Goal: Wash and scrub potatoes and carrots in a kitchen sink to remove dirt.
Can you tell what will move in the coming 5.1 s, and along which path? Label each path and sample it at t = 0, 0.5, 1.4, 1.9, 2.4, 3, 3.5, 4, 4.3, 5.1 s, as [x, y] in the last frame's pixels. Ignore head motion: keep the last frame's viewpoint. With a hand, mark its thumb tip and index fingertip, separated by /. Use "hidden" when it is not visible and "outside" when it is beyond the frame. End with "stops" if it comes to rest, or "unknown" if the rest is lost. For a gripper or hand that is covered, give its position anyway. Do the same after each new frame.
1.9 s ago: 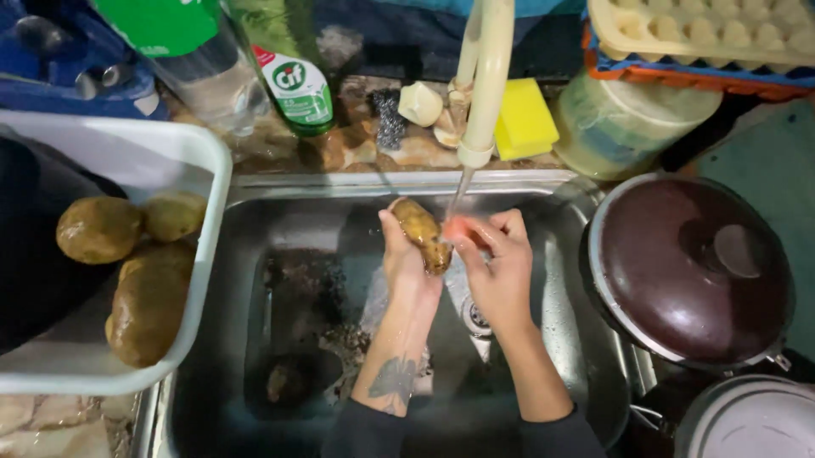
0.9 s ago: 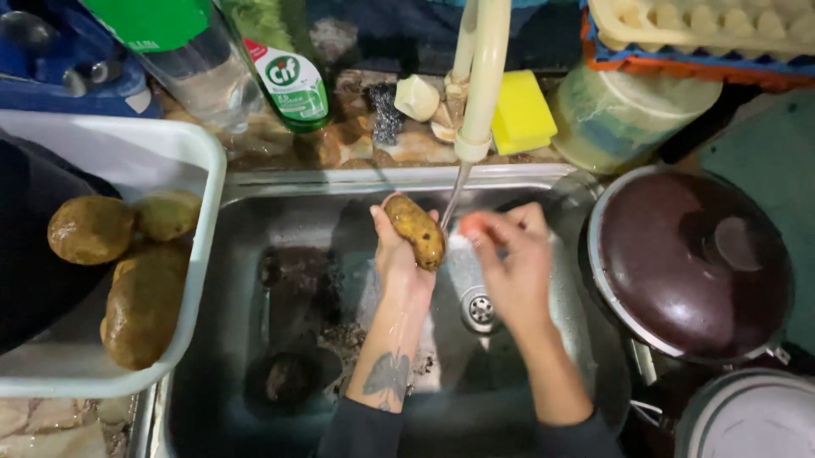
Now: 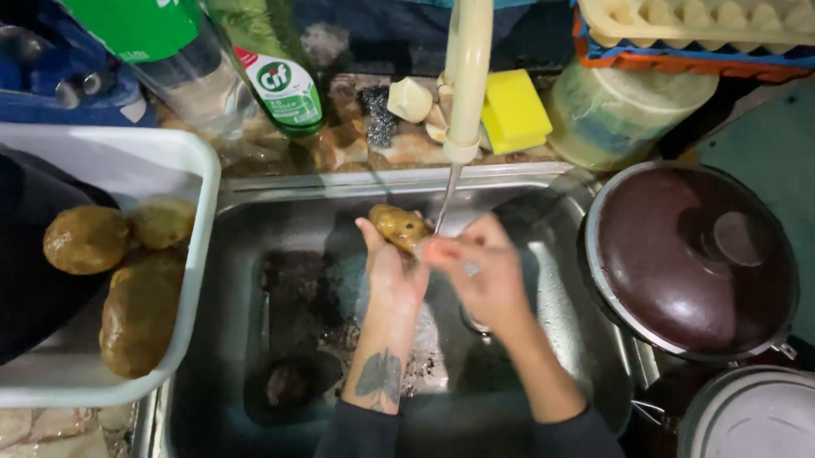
oblong yellow-brown potato: [401, 230] [406, 231] [409, 220] [418, 228] [417, 233] [415, 237] [416, 229] stops
small orange scrub brush: [441, 251] [459, 236] [438, 248] [435, 246] [436, 244] [454, 230] [457, 214] stops
left hand: [358, 224]/[400, 210] [363, 219]/[381, 206] [375, 211]/[395, 203] [382, 208]/[410, 199] [378, 214]/[408, 205] [374, 217]/[409, 205] [379, 205]/[403, 192] [380, 204]/[397, 190] stops
right hand: [433, 265]/[433, 250] [453, 243]/[449, 226] [442, 249]/[440, 227] [434, 252]/[434, 230] [439, 245]/[440, 226] [448, 237]/[445, 221] [444, 239]/[445, 236] [444, 232]/[446, 229] stops

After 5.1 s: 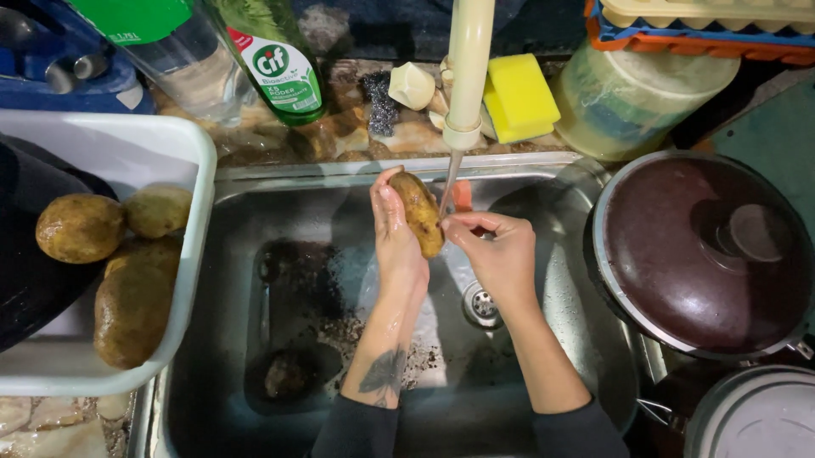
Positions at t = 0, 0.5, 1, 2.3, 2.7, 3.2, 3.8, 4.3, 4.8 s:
oblong yellow-brown potato: [418, 214] [432, 222] [438, 232] [437, 241] [424, 235] [419, 227] [460, 211] [429, 234] [439, 219]
small orange scrub brush: [462, 200] [458, 204] [455, 190] [441, 203] [433, 225] [472, 229] [463, 213] [456, 200] hidden
left hand: [383, 189]/[400, 172] [381, 196]/[408, 182] [403, 195]/[432, 187] [410, 212]/[415, 207] [392, 219]/[399, 214] [382, 210]/[393, 205] [454, 236]/[443, 192] [429, 266]/[423, 220] [438, 245]/[418, 195]
right hand: [448, 226]/[447, 219] [470, 218]/[462, 226] [465, 199]/[468, 179] [455, 214]/[451, 200] [446, 230]/[448, 217] [465, 241]/[463, 229] [492, 205]/[485, 188] [455, 214]/[445, 198] [468, 204]/[450, 209]

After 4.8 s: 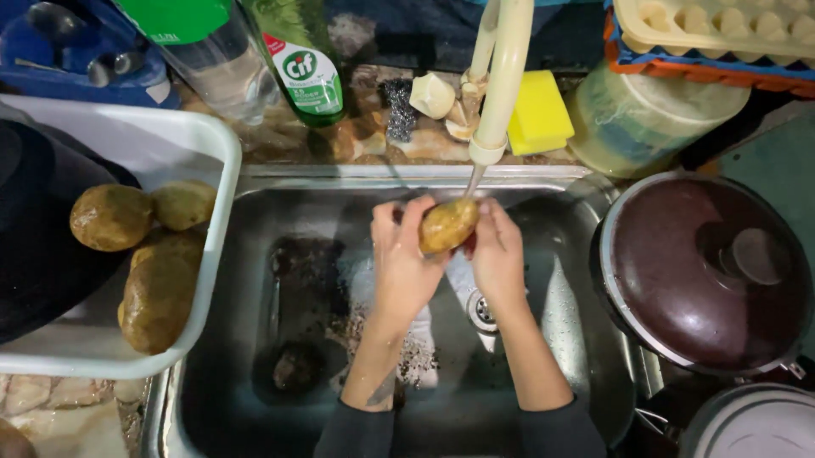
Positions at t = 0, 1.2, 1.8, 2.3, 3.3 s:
oblong yellow-brown potato: [448, 225] [479, 229] [480, 227] [468, 231] [439, 235]
small orange scrub brush: hidden [501, 235] [520, 208] [500, 220] [465, 240]
left hand: [447, 251]/[430, 201] [468, 229]/[461, 223] [464, 232]/[452, 233] [458, 225]/[447, 225] [443, 224]/[435, 201]
right hand: [477, 212]/[459, 216] [471, 228]/[477, 206] [464, 234]/[479, 201] [458, 229]/[463, 195] [475, 227]/[466, 231]

